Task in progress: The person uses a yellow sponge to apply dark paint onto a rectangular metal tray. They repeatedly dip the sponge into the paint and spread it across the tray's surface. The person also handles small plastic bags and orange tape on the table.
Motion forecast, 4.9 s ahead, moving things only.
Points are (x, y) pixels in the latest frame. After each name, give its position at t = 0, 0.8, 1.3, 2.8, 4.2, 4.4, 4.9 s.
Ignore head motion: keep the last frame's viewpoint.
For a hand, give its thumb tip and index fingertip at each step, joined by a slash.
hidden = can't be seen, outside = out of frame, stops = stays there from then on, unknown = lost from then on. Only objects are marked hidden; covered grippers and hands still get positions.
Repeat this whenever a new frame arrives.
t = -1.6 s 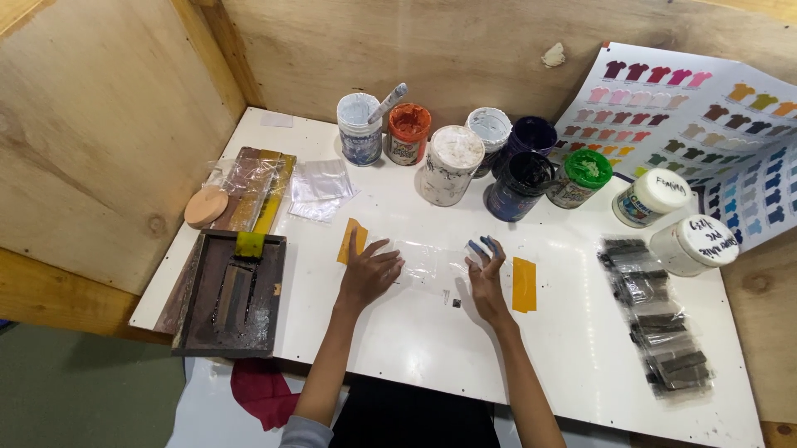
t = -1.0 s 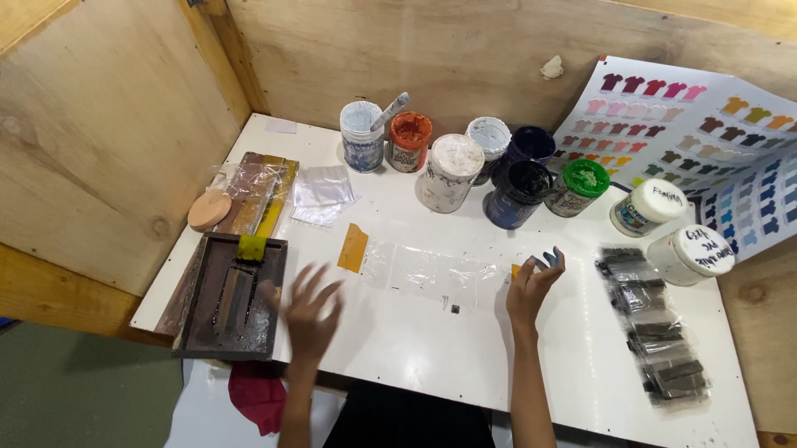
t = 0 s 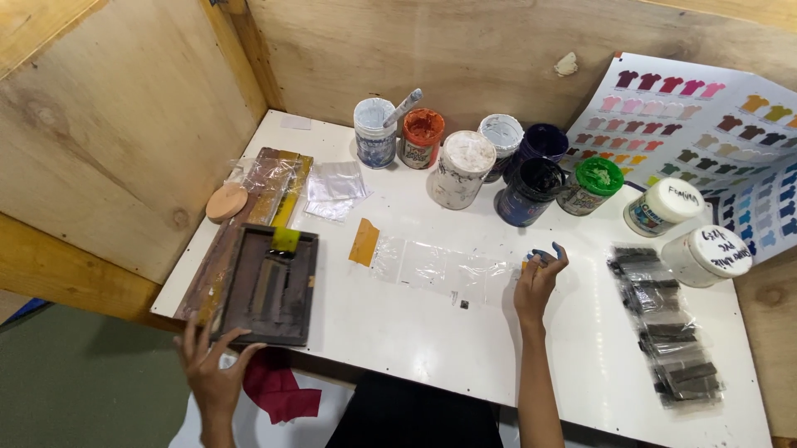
dark rectangular tray frame: (268, 285) (385, 262) stops
small yellow sponge squeegee: (285, 240) (401, 221) stops
left hand: (260, 350)/(243, 333) (373, 310)/(358, 298) stops
right hand: (539, 258)/(553, 246) (527, 255)/(537, 243) (522, 255)/(531, 244) stops

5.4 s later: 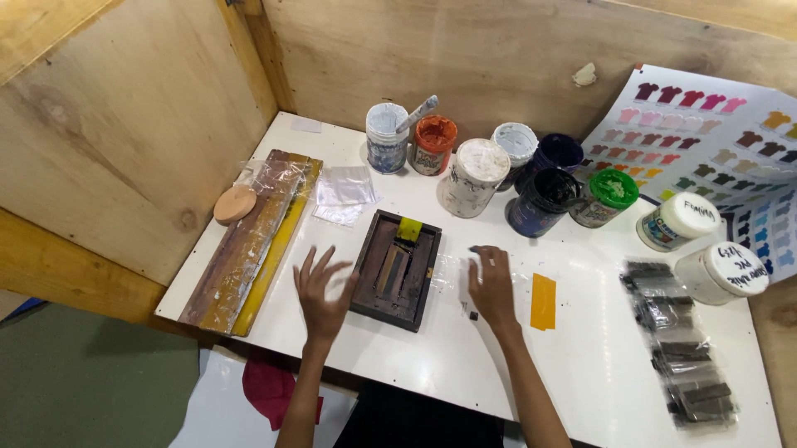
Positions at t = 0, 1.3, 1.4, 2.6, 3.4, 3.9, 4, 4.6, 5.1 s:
small yellow sponge squeegee: (408, 229) (409, 229) (408, 230) (386, 277) (381, 293) (389, 270) (389, 271) (382, 289) (384, 279)
left hand: (360, 274)/(352, 266) (372, 235)/(379, 212) stops
right hand: (473, 260)/(471, 249) (415, 234)/(418, 226) (417, 237)/(419, 230) (402, 290)/(393, 281) (395, 303)/(389, 295) (402, 278)/(398, 275) (403, 277)/(402, 275) (385, 296)/(395, 297) (394, 288)/(398, 281)

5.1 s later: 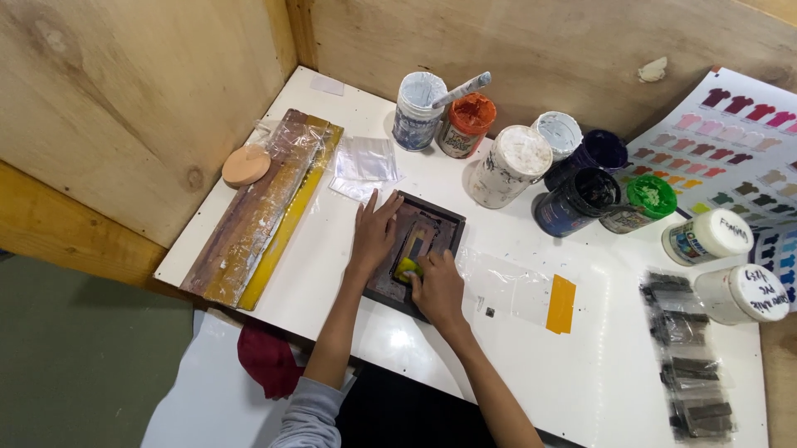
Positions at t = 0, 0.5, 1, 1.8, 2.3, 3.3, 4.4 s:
small yellow sponge squeegee: (408, 268) (415, 246) (422, 233) (431, 220) (422, 229) (399, 284) (453, 243)
right hand: (412, 275)/(418, 269) (417, 255)/(425, 245) (425, 241)/(431, 232) (435, 222)/(440, 222) (431, 237)/(429, 235) (410, 294)/(405, 285) (462, 242)/(453, 246)

